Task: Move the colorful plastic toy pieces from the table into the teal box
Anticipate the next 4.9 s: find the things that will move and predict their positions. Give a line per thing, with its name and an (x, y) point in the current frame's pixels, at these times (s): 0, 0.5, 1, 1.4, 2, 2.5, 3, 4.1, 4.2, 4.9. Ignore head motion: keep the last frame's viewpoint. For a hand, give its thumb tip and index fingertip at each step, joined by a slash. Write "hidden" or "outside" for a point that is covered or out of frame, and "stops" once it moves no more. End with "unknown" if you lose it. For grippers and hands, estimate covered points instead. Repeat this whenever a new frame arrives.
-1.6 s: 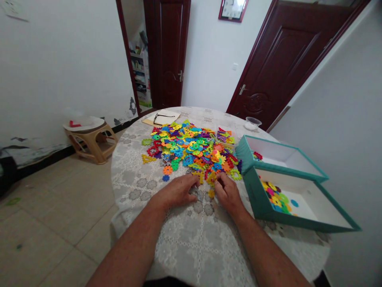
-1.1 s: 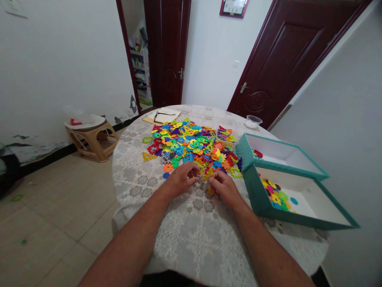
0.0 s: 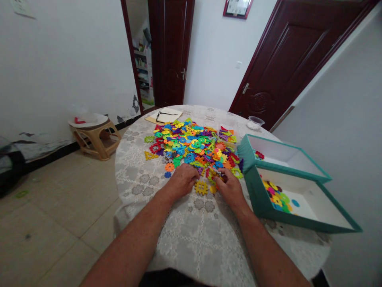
purple triangular toy piece: (199, 172) (197, 173) (203, 179) (205, 176) (222, 171) (224, 173) (220, 173) (223, 173) (218, 175) (222, 147)
lime triangular toy piece: hidden hidden hidden hidden hidden (200, 171) (207, 174) (212, 173) (209, 174) (220, 147)
left hand: (193, 179)/(198, 179) (195, 176)/(196, 173) (201, 174)/(203, 178) (201, 172)/(202, 174) (189, 164)/(190, 157) (196, 165)/(196, 164) (202, 173)/(205, 171) (199, 168)/(198, 172) (203, 171)/(201, 175) (197, 168)/(197, 172)

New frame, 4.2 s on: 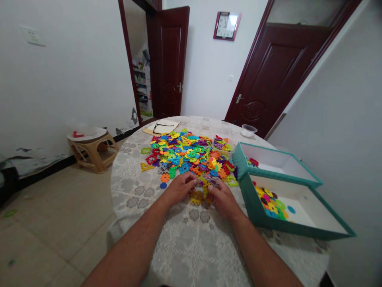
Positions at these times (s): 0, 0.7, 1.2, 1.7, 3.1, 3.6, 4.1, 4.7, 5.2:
purple triangular toy piece: (212, 183) (216, 156) (217, 144) hidden hidden hidden hidden hidden hidden
lime triangular toy piece: (204, 183) (214, 156) (215, 145) hidden hidden hidden hidden hidden hidden
left hand: (197, 181)/(196, 184) (192, 178)/(192, 182) (194, 179)/(195, 182) (197, 181)/(198, 182) (194, 188)/(198, 179) (202, 198)/(210, 182) (197, 178)/(200, 173) (195, 177)/(195, 178) (198, 194)/(201, 190)
right hand: (208, 186)/(207, 180) (214, 149)/(218, 150) (218, 143)/(221, 140) (217, 191)/(213, 187) (221, 188)/(216, 186) (209, 194)/(206, 185) (214, 188)/(213, 190) (214, 189)/(211, 188) (207, 195)/(205, 187)

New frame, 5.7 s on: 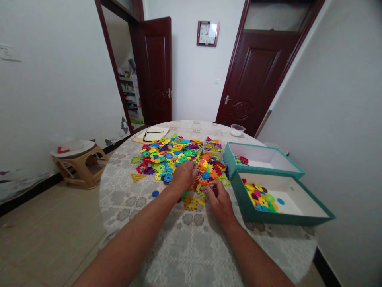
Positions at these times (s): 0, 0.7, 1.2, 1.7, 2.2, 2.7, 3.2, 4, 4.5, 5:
orange triangular toy piece: (205, 185) (202, 183) (203, 182) (197, 188) (200, 186) (199, 187) (200, 188) (200, 187) (202, 187) (207, 182)
left hand: (197, 171)/(197, 168) (199, 163)/(197, 163) (199, 163)/(197, 165) (192, 189)/(192, 191) (193, 198)/(196, 188) (191, 194)/(195, 187) (170, 180)/(169, 174) (187, 189)/(187, 184) (187, 191)/(190, 189) (143, 180)/(141, 176)
right hand: (208, 188)/(209, 185) (206, 189)/(206, 187) (206, 188)/(206, 186) (203, 192)/(202, 192) (205, 188)/(207, 189) (202, 192)/(204, 190) (202, 193)/(204, 191) (202, 192)/(204, 195) (203, 193)/(206, 194) (206, 189)/(209, 190)

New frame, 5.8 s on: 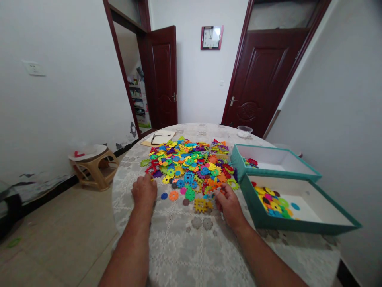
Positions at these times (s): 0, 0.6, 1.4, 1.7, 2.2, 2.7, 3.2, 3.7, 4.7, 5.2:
yellow square toy piece: (201, 206) (201, 206) (201, 206) (201, 206) (201, 206) (202, 204) (205, 197) (202, 199) stops
orange triangular toy piece: (212, 187) (211, 187) (209, 187) (212, 161) (216, 151) hidden hidden hidden hidden hidden
left hand: (153, 181)/(151, 179) (195, 183)/(193, 181) (200, 185)/(198, 195) (184, 179)/(186, 185) (185, 182)/(186, 187) (202, 212)/(201, 200) (201, 200)/(199, 200) (199, 200)/(201, 195) (199, 204)/(201, 203) (200, 202)/(201, 198)
right hand: (214, 189)/(216, 188) (212, 192)/(211, 191) (208, 193)/(211, 194) (212, 163)/(216, 166) (219, 151)/(222, 148) (214, 188)/(213, 184) (213, 196)/(211, 189) (208, 197)/(207, 195) (217, 187)/(216, 186) (208, 195)/(205, 193)

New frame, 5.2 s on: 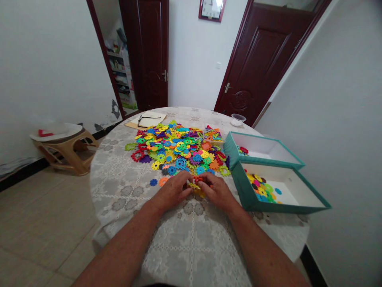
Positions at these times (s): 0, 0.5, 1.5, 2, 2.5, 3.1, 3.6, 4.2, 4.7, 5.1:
yellow square toy piece: (195, 188) (196, 190) (195, 189) (196, 191) (196, 190) (195, 189) (195, 186) (194, 182) (242, 149) (245, 154)
red square toy piece: (198, 182) (202, 181) (195, 184) (196, 185) (196, 185) (195, 184) (194, 181) (194, 177) (245, 145) hidden
left hand: (191, 189)/(193, 185) (191, 192)/(194, 190) (191, 191)/(193, 189) (193, 193)/(193, 189) (193, 192)/(194, 188) (193, 192)/(194, 188) (190, 189)/(195, 168) (191, 184)/(195, 170) (169, 166)/(173, 161) (170, 171)/(174, 167)
right hand: (201, 182)/(198, 180) (204, 189)/(200, 183) (211, 182)/(215, 182) (214, 182)/(214, 184) (209, 181)/(210, 180) (209, 183)/(209, 178) (206, 184)/(200, 181) (195, 188)/(191, 173) (241, 151)/(243, 145) (248, 147)/(250, 142)

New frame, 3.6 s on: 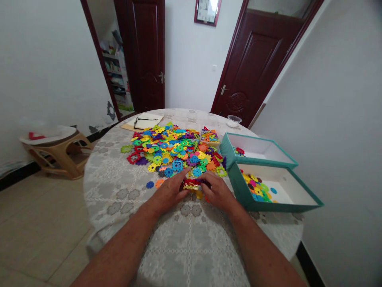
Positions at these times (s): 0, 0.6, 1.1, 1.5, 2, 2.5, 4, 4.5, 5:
yellow square toy piece: (192, 187) (191, 183) (238, 150) (241, 154) hidden hidden hidden hidden hidden
red square toy piece: (191, 183) (191, 178) (241, 146) hidden hidden hidden hidden hidden hidden
orange toy gear: (210, 198) (210, 198) (210, 198) (210, 198) (211, 197) (201, 183) (211, 174) (206, 176) (203, 176)
left hand: (187, 191)/(192, 169) (188, 185)/(192, 171) (165, 167)/(170, 163) (167, 173)/(171, 169) (175, 191)/(175, 173) (158, 169)/(151, 162) (194, 171)/(191, 161) (177, 160)/(179, 162) (179, 183)/(179, 175)
right hand: (203, 185)/(197, 182) (192, 189)/(188, 174) (237, 152)/(239, 145) (244, 147)/(245, 142) (212, 201)/(212, 200) (199, 181)/(200, 184) (211, 175)/(208, 175) (207, 176)/(205, 176) (203, 176)/(202, 177)

